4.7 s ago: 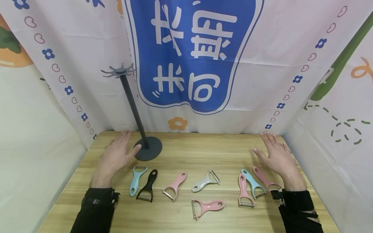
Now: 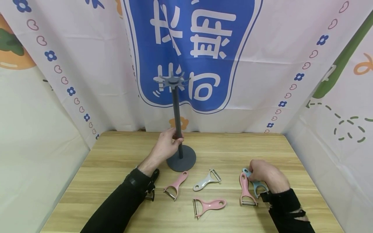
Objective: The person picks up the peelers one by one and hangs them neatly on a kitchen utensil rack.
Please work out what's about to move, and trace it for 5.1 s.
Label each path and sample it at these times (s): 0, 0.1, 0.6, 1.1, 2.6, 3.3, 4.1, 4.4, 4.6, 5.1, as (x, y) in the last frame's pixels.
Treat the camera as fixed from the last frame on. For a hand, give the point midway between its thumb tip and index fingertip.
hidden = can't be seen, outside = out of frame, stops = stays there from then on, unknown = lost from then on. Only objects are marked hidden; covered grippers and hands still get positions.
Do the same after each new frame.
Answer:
light blue peeler: (255, 182) (255, 181) (253, 170) (249, 157) (230, 143) (218, 130) (211, 119) (209, 118) (208, 117) (206, 109)
right hand: (245, 176) (245, 175) (243, 163) (241, 152) (225, 138) (213, 124) (207, 114) (206, 112) (205, 110) (203, 103)

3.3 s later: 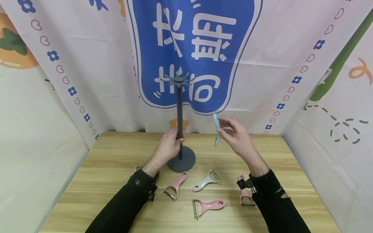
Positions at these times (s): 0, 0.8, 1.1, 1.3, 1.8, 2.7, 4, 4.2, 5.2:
light blue peeler: (218, 130) (211, 120) (210, 118) (209, 117) (207, 109) (200, 96) (191, 87) (190, 88) (187, 92)
right hand: (213, 125) (208, 115) (206, 113) (205, 111) (203, 104) (195, 90) (186, 82) (185, 83) (181, 88)

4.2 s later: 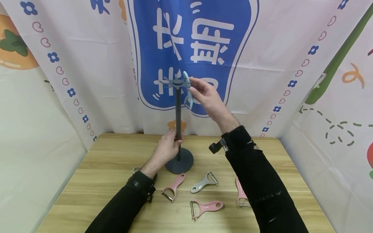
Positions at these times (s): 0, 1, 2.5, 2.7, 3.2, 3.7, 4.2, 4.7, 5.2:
right hand: (184, 85) (180, 90) (199, 107) (199, 112) (196, 125) (194, 138) (193, 149) (193, 160) (192, 170)

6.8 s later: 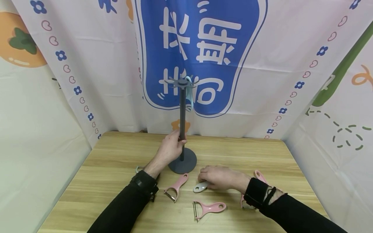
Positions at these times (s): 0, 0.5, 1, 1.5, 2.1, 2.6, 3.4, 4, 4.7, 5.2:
white peeler: (207, 184) (206, 180) (206, 174) (206, 165) (206, 153) (206, 142) (206, 131) (207, 119) (206, 108) (205, 100)
right hand: (199, 184) (197, 180) (197, 174) (197, 166) (197, 154) (199, 144) (199, 130) (201, 118) (202, 105) (201, 99)

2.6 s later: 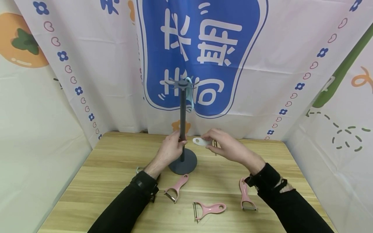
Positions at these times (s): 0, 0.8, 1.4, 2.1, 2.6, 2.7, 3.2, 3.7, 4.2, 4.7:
white peeler: (207, 143) (206, 131) (207, 120) (207, 108) (206, 101) (206, 100) (204, 94) (202, 94) (198, 96) (195, 97)
right hand: (199, 144) (200, 130) (202, 119) (202, 106) (202, 100) (201, 98) (200, 92) (197, 92) (193, 95) (191, 97)

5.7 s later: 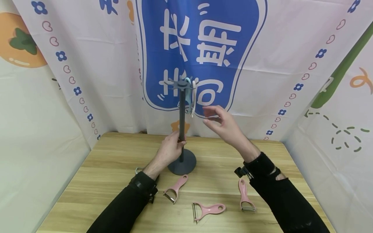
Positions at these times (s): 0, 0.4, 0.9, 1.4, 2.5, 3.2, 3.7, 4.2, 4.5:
right hand: (199, 115) (198, 127) (201, 134) (214, 134) (243, 141) (247, 155) (250, 166) (252, 171) (253, 176)

